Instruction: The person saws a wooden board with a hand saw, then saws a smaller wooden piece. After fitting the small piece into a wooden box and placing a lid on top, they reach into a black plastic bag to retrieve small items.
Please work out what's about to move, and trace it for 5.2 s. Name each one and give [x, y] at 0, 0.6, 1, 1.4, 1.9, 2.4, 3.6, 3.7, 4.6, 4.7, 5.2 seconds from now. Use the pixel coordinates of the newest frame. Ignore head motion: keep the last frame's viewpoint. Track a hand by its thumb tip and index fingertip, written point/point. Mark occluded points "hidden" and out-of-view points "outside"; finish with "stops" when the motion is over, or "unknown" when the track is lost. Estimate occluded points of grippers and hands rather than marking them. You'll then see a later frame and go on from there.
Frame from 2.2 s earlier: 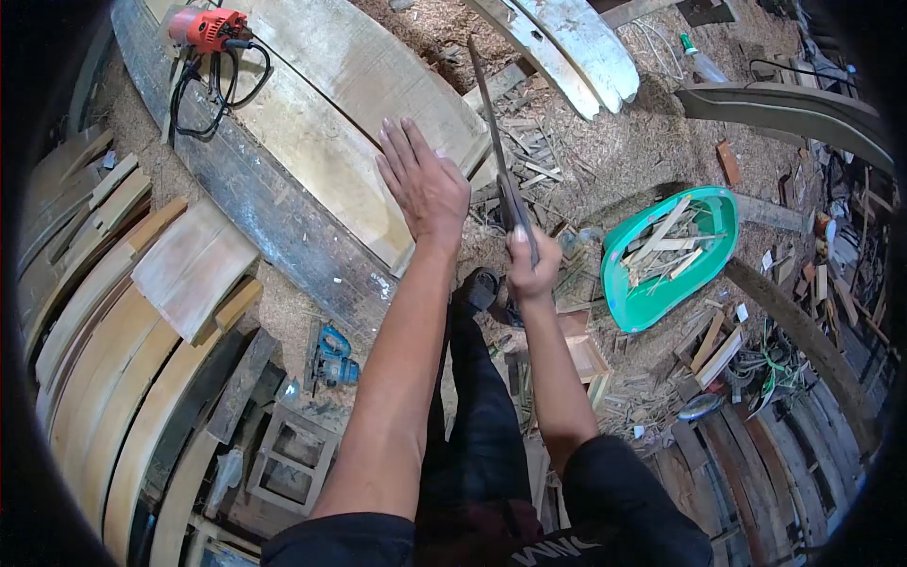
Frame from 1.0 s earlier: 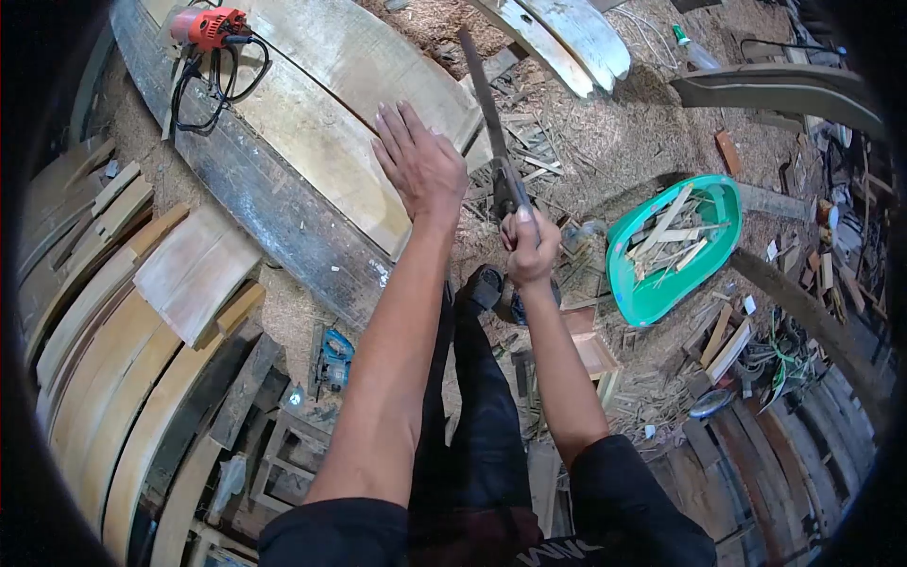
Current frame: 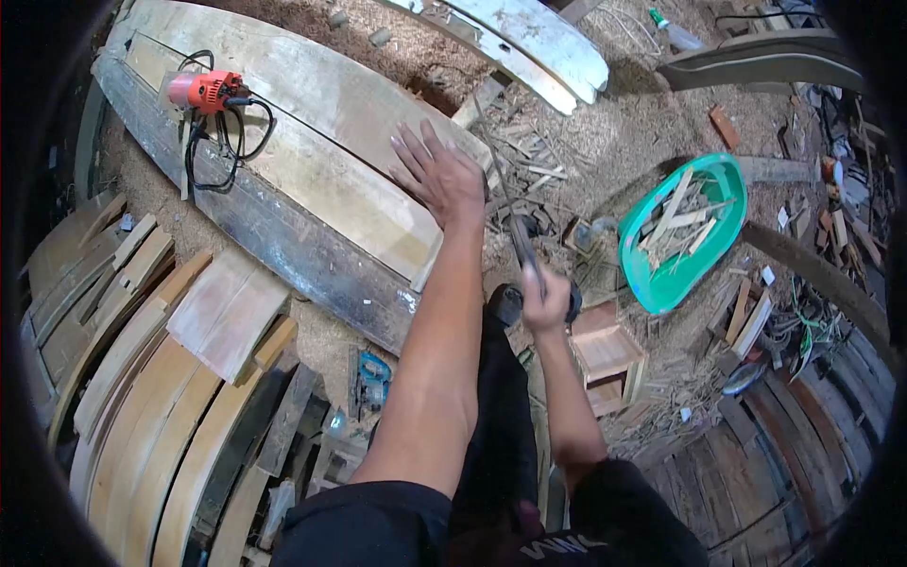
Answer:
hand saw: [512, 213] [522, 238] [510, 217] [515, 219] [506, 192] [521, 243] [511, 216] [509, 200] [516, 216] [505, 187] [523, 246]
right hand: [525, 268]/[528, 289] [537, 298]/[532, 311] [526, 277]/[529, 294] [532, 277]/[537, 298] [521, 246]/[522, 261] [537, 303]/[538, 318] [526, 268]/[532, 287] [527, 255]/[530, 277] [533, 276]/[530, 290] [522, 250]/[518, 263] [534, 303]/[535, 322]

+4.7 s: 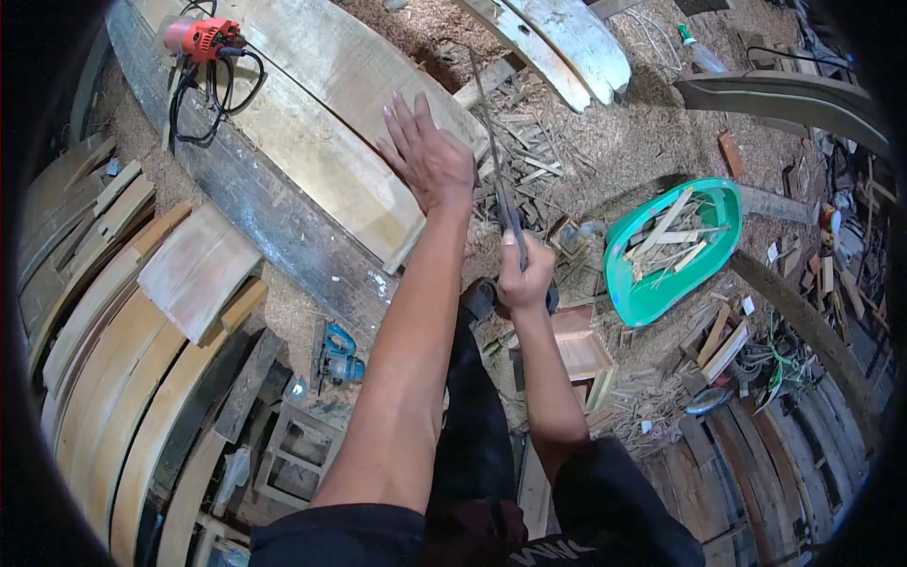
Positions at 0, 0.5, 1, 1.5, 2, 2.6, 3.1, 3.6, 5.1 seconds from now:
hand saw: [499, 177] [509, 243] [499, 191] [504, 203] [499, 179] [502, 182] [493, 195] [487, 210] [459, 251]
right hand: [508, 247]/[501, 261] [512, 307]/[510, 326] [508, 249]/[506, 269] [509, 263]/[509, 284] [504, 241]/[500, 262] [515, 237]/[502, 260] [501, 250]/[491, 272] [481, 273]/[481, 283] [468, 306]/[473, 317]

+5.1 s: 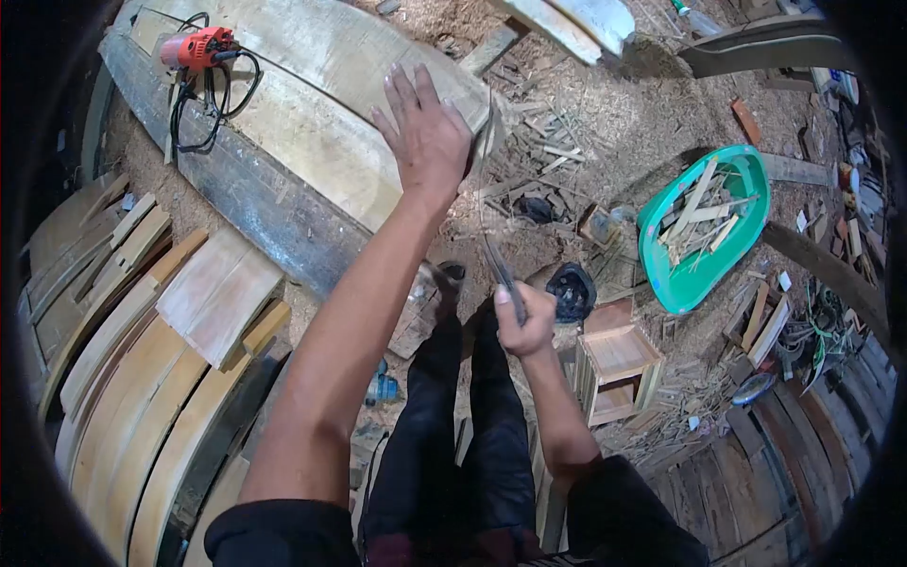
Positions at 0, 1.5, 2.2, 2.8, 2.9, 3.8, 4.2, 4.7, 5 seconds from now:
hand saw: [483, 227] [515, 204] [514, 175] [515, 170] [514, 154] [522, 169] [525, 173] [501, 117] [508, 125]
left hand: [446, 103]/[413, 68] [449, 99]/[415, 67] [434, 70]/[385, 52] [442, 84]/[395, 58] stops
right hand: [501, 289]/[508, 304] [515, 269]/[519, 280] [522, 246]/[532, 267] [522, 243]/[533, 267] [523, 225]/[536, 252] [532, 234]/[543, 257] [535, 228]/[540, 242] [520, 199]/[518, 205] [525, 193]/[524, 189]

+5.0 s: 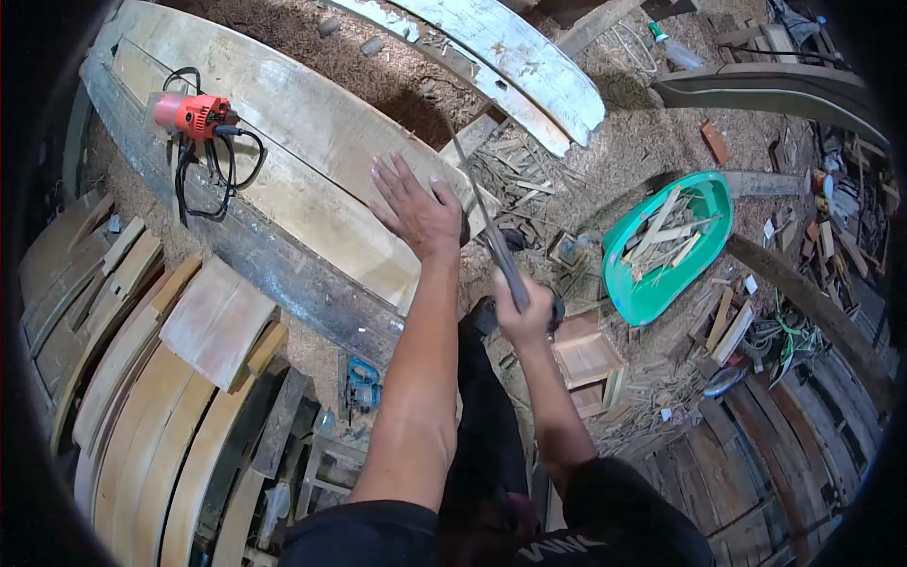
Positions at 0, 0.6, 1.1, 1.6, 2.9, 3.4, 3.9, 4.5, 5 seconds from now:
hand saw: [488, 223] [497, 251] [488, 230] [501, 269] [494, 256] [509, 274] [492, 232] [501, 267] [484, 211]
right hand: [499, 282]/[498, 275] [501, 320]/[505, 328] [497, 285]/[500, 296] [508, 334]/[507, 327] [501, 321]/[505, 329] [516, 328]/[522, 341] [502, 286]/[509, 305] [505, 320]/[511, 338] [494, 279]/[502, 296]

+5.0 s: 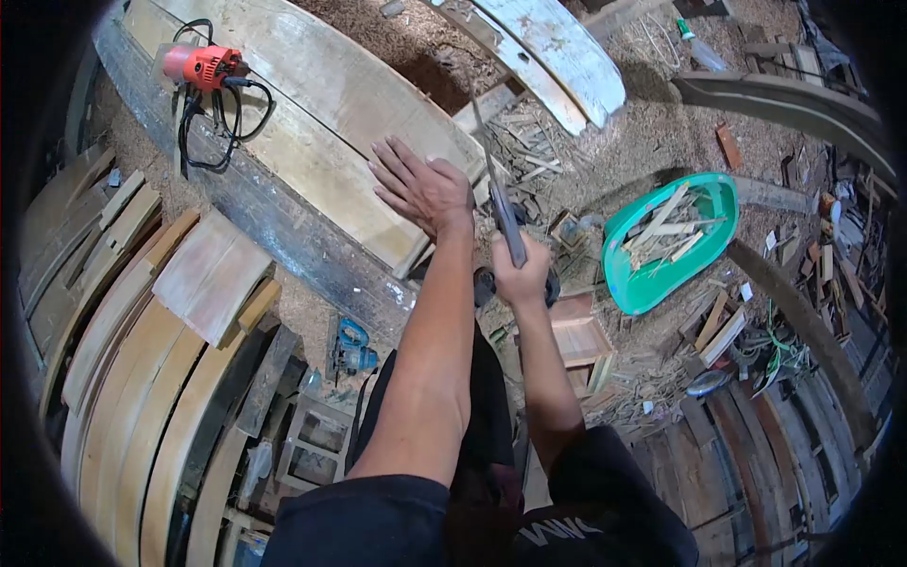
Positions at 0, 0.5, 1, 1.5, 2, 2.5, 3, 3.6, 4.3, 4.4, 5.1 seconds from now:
hand saw: [493, 180] [504, 247] [494, 185] [503, 248] [505, 214] [500, 221] [503, 208] [514, 253] [497, 193] stops
right hand: [497, 250]/[503, 267] [507, 302]/[507, 314] [497, 251]/[498, 259] [504, 306]/[505, 316] [509, 284]/[511, 295] [501, 295]/[505, 308] [510, 276]/[511, 290] [512, 310]/[516, 321] [501, 258]/[505, 270] stops

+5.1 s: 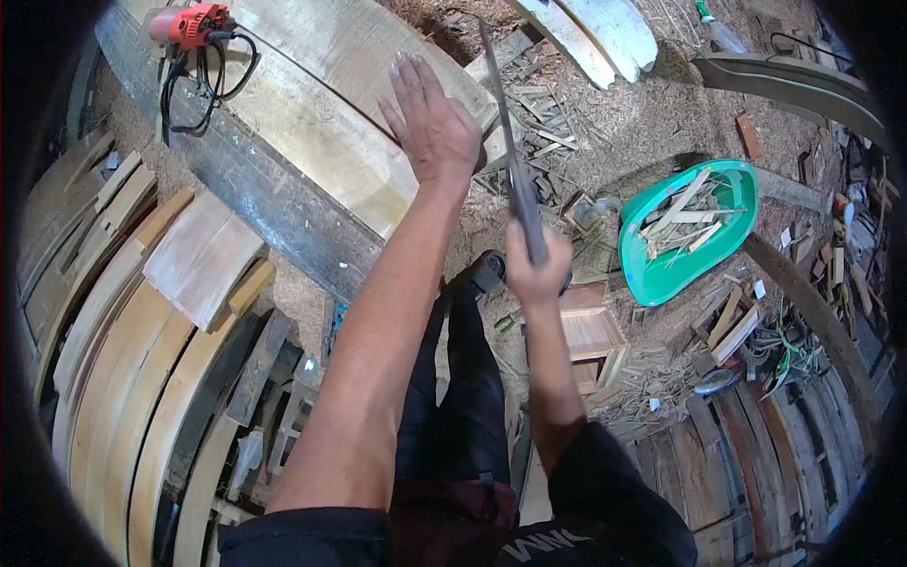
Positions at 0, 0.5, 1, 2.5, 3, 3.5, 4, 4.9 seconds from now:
hand saw: [512, 153] [521, 215] [509, 139] [527, 206] [543, 192] [683, 366] hidden hidden
small wooden offcut strip: hidden hidden hidden hidden [489, 141] [512, 220] outside hidden
right hand: [512, 227]/[515, 243] [524, 283]/[522, 294] [516, 231]/[519, 247] [523, 263]/[523, 279] [521, 258]/[521, 274] [589, 420]/[594, 401] unknown

